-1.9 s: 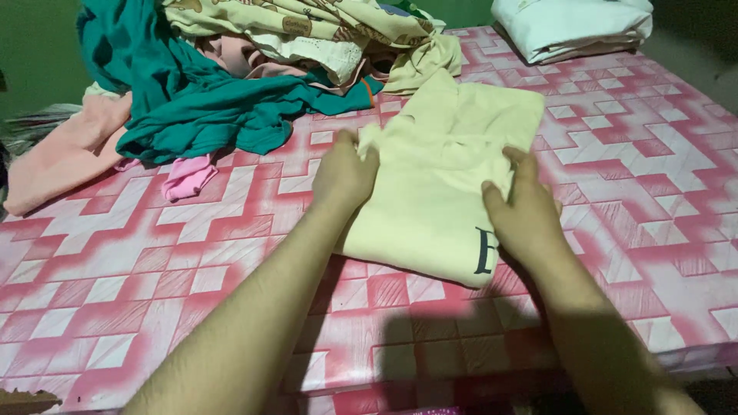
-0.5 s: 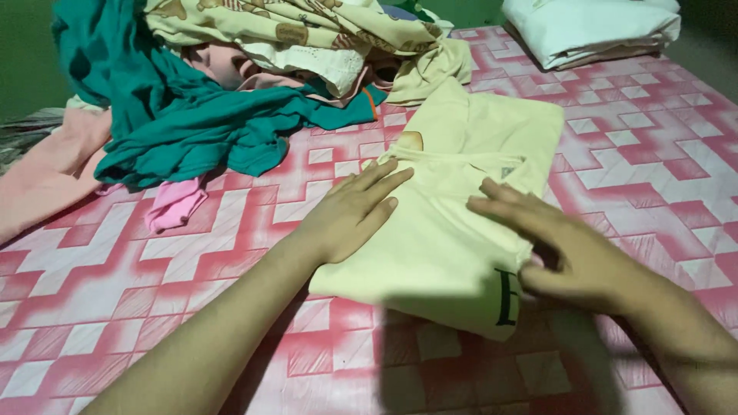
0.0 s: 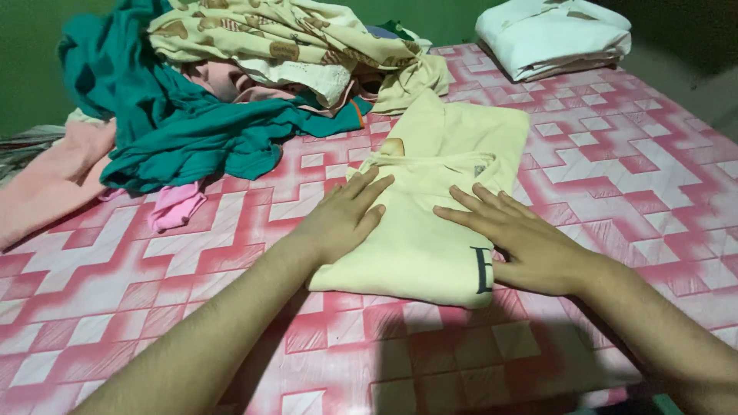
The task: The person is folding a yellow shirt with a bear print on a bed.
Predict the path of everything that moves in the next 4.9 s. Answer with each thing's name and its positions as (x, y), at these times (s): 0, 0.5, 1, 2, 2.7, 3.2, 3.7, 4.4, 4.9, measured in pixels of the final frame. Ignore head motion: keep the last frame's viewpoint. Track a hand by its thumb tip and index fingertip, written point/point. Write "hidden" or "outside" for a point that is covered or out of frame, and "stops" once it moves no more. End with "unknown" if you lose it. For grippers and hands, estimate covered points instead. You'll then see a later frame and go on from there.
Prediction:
yellow shirt with bear print: (429, 207) (433, 229) (430, 234) (439, 154) (446, 151) (416, 166) (377, 204) stops
left hand: (381, 211)/(389, 177) (382, 244)/(382, 201) (331, 274)/(365, 218) (386, 122)/(380, 141) (396, 155)/(375, 137) (369, 172)/(345, 153) (327, 210)/(298, 189) (366, 185)/(353, 149) (367, 184)/(312, 159)
right hand: (467, 270)/(434, 209) (482, 313)/(441, 233) (478, 304)/(442, 236) (493, 136)/(483, 152) (492, 157)/(517, 130) (467, 168)/(479, 142) (429, 206)/(441, 176) (369, 175)/(375, 138) (386, 158)/(402, 136)

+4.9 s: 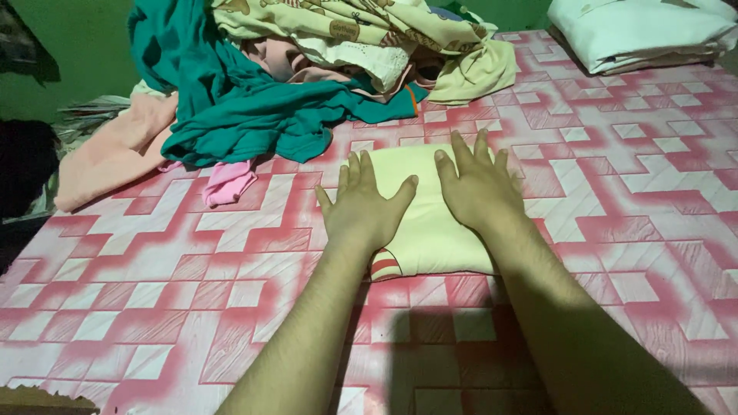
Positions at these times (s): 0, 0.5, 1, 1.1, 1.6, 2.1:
left hand: (415, 184)/(357, 152) (393, 189)/(339, 163) (423, 224)/(409, 176) (419, 229)/(403, 189) (377, 245)/(350, 208) (379, 236)/(350, 229)
right hand: (438, 157)/(457, 132) (480, 163)/(491, 140) (432, 211)/(424, 179) (429, 218)/(422, 185) (454, 233)/(450, 190) (507, 231)/(535, 197)

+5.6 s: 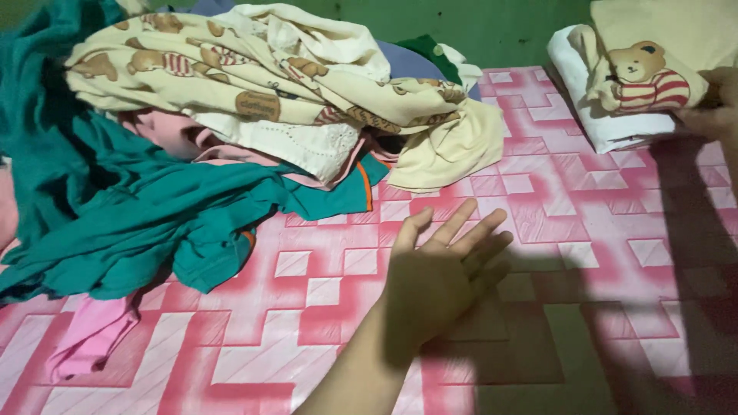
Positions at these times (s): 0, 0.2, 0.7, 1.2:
yellow shirt with bear print: (660, 55) (670, 48) (692, 52) (692, 52)
left hand: (426, 212)/(480, 200) (418, 212)/(464, 201) (405, 215)/(447, 216) (281, 279)/(345, 267)
right hand: outside/(733, 74) (720, 67)/(709, 73) (615, 136)/(601, 144) (452, 263)/(452, 228)

